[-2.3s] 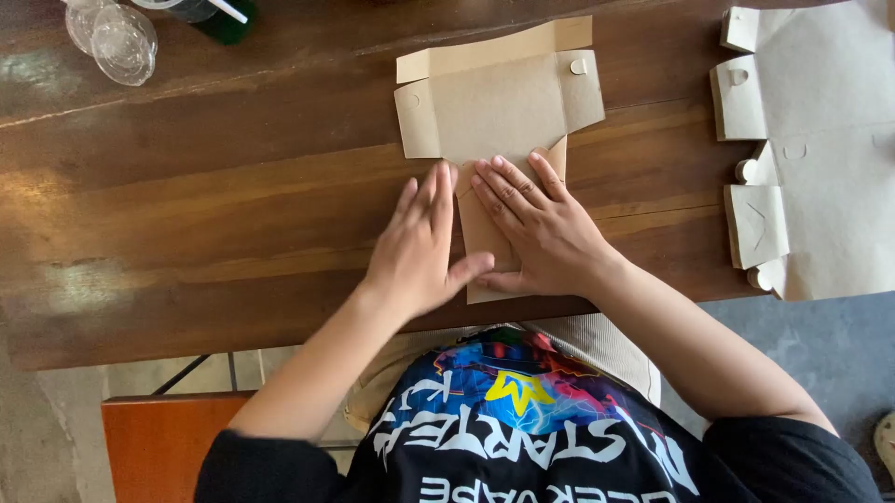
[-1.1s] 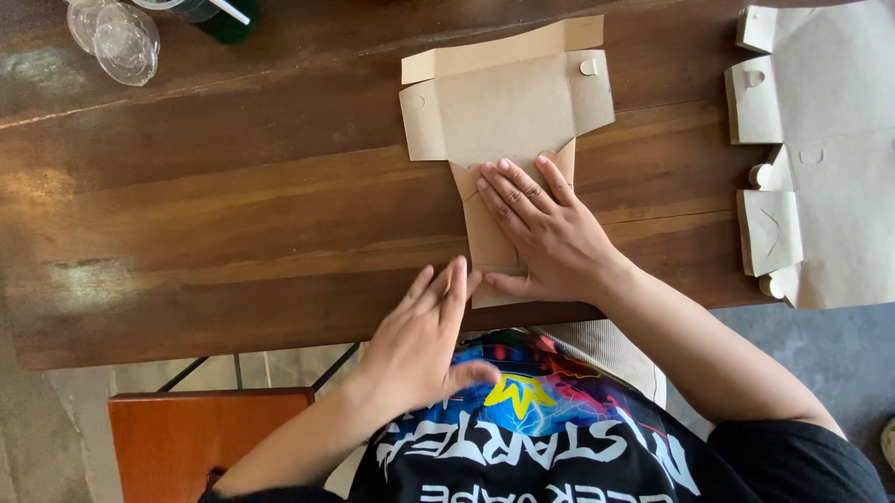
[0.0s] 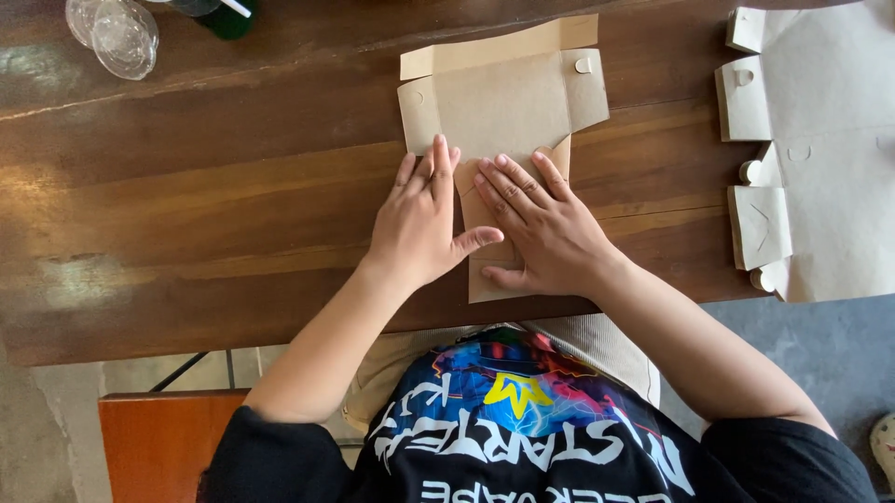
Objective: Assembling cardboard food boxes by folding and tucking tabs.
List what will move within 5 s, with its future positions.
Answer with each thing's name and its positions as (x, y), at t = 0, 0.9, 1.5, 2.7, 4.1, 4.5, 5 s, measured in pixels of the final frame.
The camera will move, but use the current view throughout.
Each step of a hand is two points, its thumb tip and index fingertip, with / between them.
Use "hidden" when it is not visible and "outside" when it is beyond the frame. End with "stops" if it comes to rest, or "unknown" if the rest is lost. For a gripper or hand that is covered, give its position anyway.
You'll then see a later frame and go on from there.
left hand: (507, 239)/(443, 138) (515, 262)/(455, 160) (517, 271)/(448, 169) (515, 359)/(464, 246) (508, 249)/(449, 156) (504, 360)/(460, 255) (512, 319)/(464, 212)

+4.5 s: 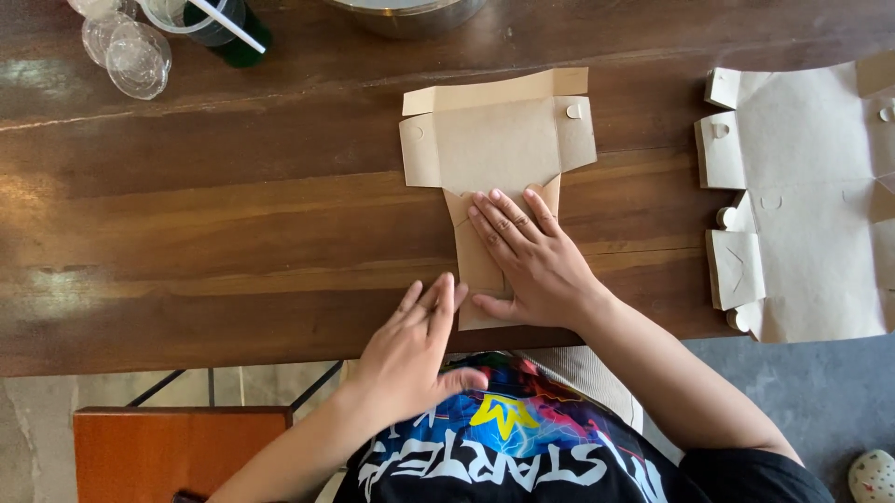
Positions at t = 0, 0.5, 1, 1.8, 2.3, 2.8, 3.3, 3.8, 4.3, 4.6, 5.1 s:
brown cardboard food box: (501, 183) (500, 184) (499, 185) (500, 186) (497, 193) (552, 167) (562, 134) (560, 129) (565, 130) (563, 129) (573, 126)
left hand: (491, 387)/(452, 281) (500, 347)/(457, 240) (503, 309)/(452, 208) (501, 313)/(454, 212) (506, 357)/(445, 248) (429, 230)/(434, 193) (427, 177)/(421, 157) (452, 188)/(446, 189) (471, 181)/(466, 187) (469, 177)/(458, 187) (466, 175)/(467, 160)
right hand: (473, 304)/(468, 208) (476, 303)/(469, 210) (473, 307)/(467, 211) (467, 310)/(468, 211) (538, 258)/(511, 185) (549, 230)/(537, 191) (536, 175)/(539, 166) (509, 168)/(505, 171) (498, 163)/(499, 177) (499, 162)/(500, 176) (503, 157)/(493, 153)

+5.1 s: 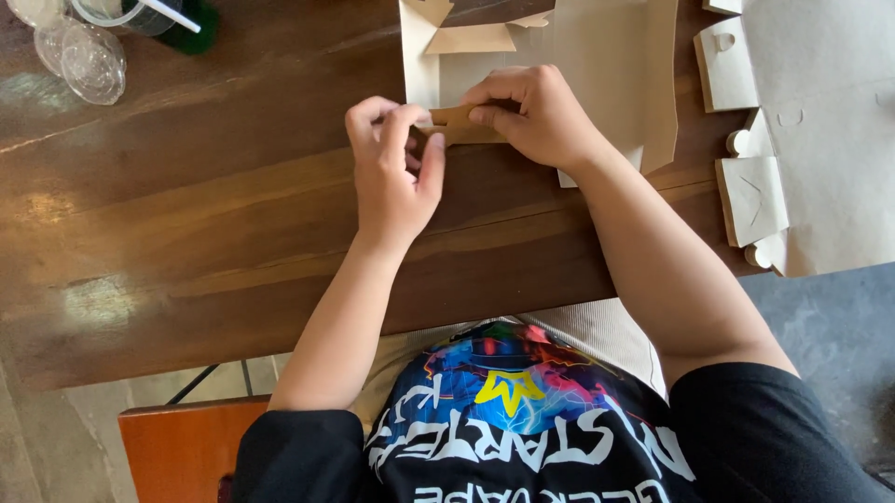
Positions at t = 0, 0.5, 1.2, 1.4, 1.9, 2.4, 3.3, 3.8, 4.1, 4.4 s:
brown cardboard food box: (545, 63) (553, 65) (560, 71) (564, 64) (554, 78) (585, 60) (584, 37) (619, 30) stops
left hand: (434, 138)/(431, 120) (427, 126)/(430, 127) (452, 139)/(439, 104) (484, 143)/(465, 113) (502, 127)/(492, 133) (522, 91)/(520, 107) (528, 84)/(531, 103) (595, 77)/(596, 84) (600, 76)/(601, 84) (604, 79)/(602, 85)
right hand: (476, 111)/(463, 109) (471, 113)/(454, 106) (480, 130)/(448, 132) (503, 135)/(479, 119) (544, 148)/(560, 138) (577, 97)/(567, 114) (555, 86)/(556, 107) (632, 70)/(587, 101) (628, 68)/(590, 96) (622, 70)/(595, 64)

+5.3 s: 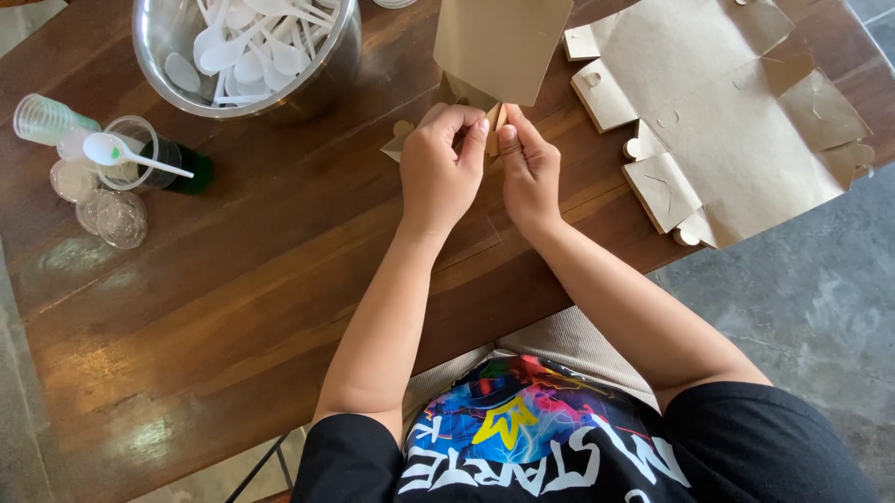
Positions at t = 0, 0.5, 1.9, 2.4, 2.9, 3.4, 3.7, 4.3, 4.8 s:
brown cardboard food box: (478, 89) (473, 89) (474, 80) (450, 105) (451, 105) (465, 114) (463, 113) (449, 121) (425, 124)
left hand: (479, 118)/(483, 125) (472, 118)/(476, 124) (480, 119)/(484, 124) (478, 151)/(494, 131) (464, 158)/(497, 132) (443, 141)/(455, 108) (354, 153)/(363, 125) (413, 181)/(389, 122) (414, 162)/(386, 133)
right hand: (505, 128)/(506, 101) (494, 136)/(497, 103) (483, 140)/(486, 103) (485, 135)/(474, 137) (480, 145)/(480, 149) (489, 124)/(492, 132) (518, 122)/(523, 137) (494, 114)/(532, 147) (434, 203)/(441, 154)

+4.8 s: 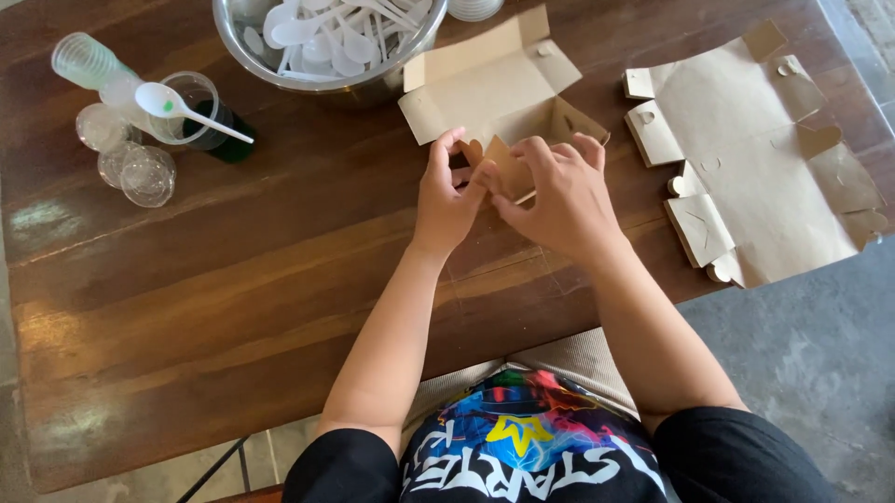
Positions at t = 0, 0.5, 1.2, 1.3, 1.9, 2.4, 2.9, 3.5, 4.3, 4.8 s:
brown cardboard food box: (506, 129) (529, 128) (501, 135) (502, 129) (499, 129) (497, 131) (500, 132) (503, 134) (510, 136) (522, 130)
left hand: (491, 162)/(459, 132) (543, 213)/(552, 141) (551, 140)/(547, 147) (559, 126)/(555, 141) (571, 112)/(567, 126) (569, 117)/(566, 133) (573, 116)/(568, 129) (576, 116)/(569, 128) (584, 114)/(578, 127) (595, 103)/(591, 110)
right hand: (501, 205)/(517, 159) (550, 206)/(549, 198) (590, 125)/(580, 123) (615, 120)/(598, 111) (597, 108)/(595, 115) (594, 127)/(594, 134) (608, 130)/(603, 123) (603, 122)/(605, 124) (624, 130)/(607, 120) (621, 107)/(620, 75)

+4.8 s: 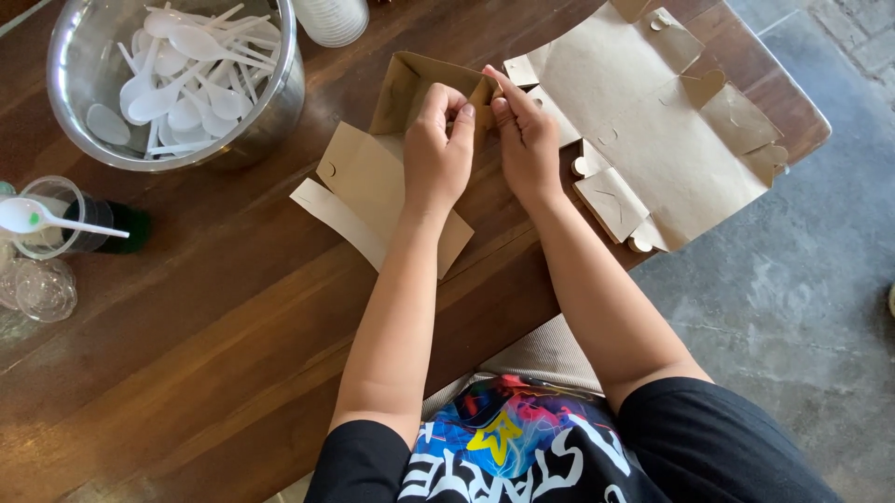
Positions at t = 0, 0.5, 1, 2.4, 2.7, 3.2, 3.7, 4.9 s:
brown cardboard food box: (406, 151) (394, 152) (385, 142) (387, 142) (395, 125) (418, 123) (420, 121) (422, 94)
left hand: (467, 108)/(466, 116) (457, 108)/(454, 121) (458, 112)/(451, 127) (454, 111)/(453, 124) (440, 90)/(440, 103) (471, 101)/(477, 107) (475, 95)/(478, 103) (451, 152)/(443, 141)
right hand: (499, 102)/(488, 71) (488, 108)/(479, 74) (485, 113)/(477, 101) (475, 127)/(474, 90) (489, 108)/(497, 115) (505, 103)/(504, 108) (493, 99)/(501, 106) (488, 128)/(497, 123)

